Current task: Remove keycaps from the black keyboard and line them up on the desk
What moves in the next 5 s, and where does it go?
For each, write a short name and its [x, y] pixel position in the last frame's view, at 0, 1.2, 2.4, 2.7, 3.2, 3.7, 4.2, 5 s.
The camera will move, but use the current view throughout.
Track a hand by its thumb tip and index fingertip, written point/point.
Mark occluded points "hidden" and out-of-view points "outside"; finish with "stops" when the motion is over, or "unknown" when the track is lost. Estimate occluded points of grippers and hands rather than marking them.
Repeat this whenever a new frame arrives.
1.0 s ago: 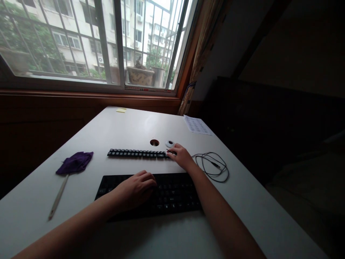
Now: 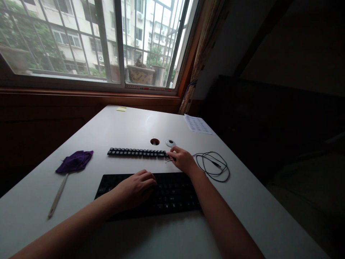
black-handled wire keycap puller: [172, 158] [172, 159] [174, 156] [174, 156] [174, 155] [174, 155] [180, 152] [177, 154]
right hand: [171, 157]/[166, 154] [171, 159]/[164, 157] [171, 157]/[169, 154] [171, 157]/[169, 154] [171, 157]/[169, 154] [171, 157]/[169, 154] [176, 154]/[175, 152] [174, 157]/[172, 154]

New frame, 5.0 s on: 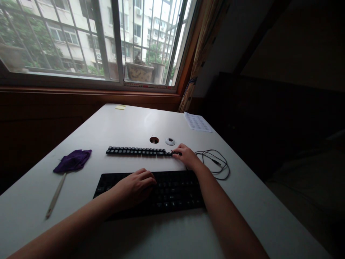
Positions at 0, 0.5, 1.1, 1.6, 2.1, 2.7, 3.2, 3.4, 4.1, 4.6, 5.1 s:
black-handled wire keycap puller: [177, 153] [182, 152] [181, 152] [185, 148] [205, 154] [208, 164] [208, 168] [209, 168] [209, 167] [208, 168] [202, 170]
right hand: [173, 155]/[171, 152] [177, 155]/[176, 152] [177, 155]/[175, 153] [179, 150]/[178, 149] [203, 147]/[199, 156] [201, 163]/[203, 171] [205, 162]/[208, 176] [207, 161]/[211, 176] [201, 163]/[205, 174] [206, 161]/[209, 174] [197, 163]/[204, 177]

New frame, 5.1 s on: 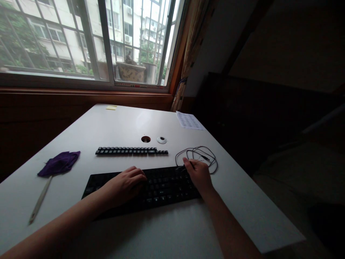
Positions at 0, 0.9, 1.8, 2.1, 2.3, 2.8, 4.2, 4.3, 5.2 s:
black-handled wire keycap puller: [189, 165] [157, 183] [156, 185] [156, 184] [157, 184] [166, 182] [171, 179] [172, 177] [153, 195]
black keycap: hidden hidden hidden [142, 175] [142, 174] [141, 172] [141, 175] [141, 175] [144, 185]
left hand: [141, 185]/[148, 184] [142, 185]/[147, 180] [139, 177]/[141, 171] [138, 177]/[142, 172] [137, 175]/[142, 170] [136, 175]/[140, 166] [137, 180]/[142, 169] [137, 180]/[142, 169] [139, 190]/[145, 172]
right hand: [185, 159]/[192, 172] [155, 186]/[157, 188] [152, 187]/[153, 188] [153, 186]/[154, 186] [153, 186]/[154, 186] [162, 179]/[162, 183] [167, 176]/[165, 173] [169, 175]/[165, 168] [148, 190]/[145, 185]

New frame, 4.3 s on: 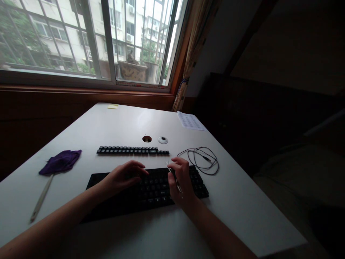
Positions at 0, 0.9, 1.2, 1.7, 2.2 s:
black-handled wire keycap puller: [175, 178] [155, 195] [165, 186] hidden hidden
black keycap: [143, 175] [146, 185] [154, 177] [178, 151] [173, 151]
left hand: [140, 180]/[144, 169] [141, 190]/[148, 172] [142, 183]/[147, 178] [142, 187]/[150, 186] [143, 187]/[150, 187]
right hand: [171, 176]/[168, 168] [150, 190]/[147, 185] [160, 180]/[157, 176] [180, 154]/[179, 151] [175, 153]/[173, 151]

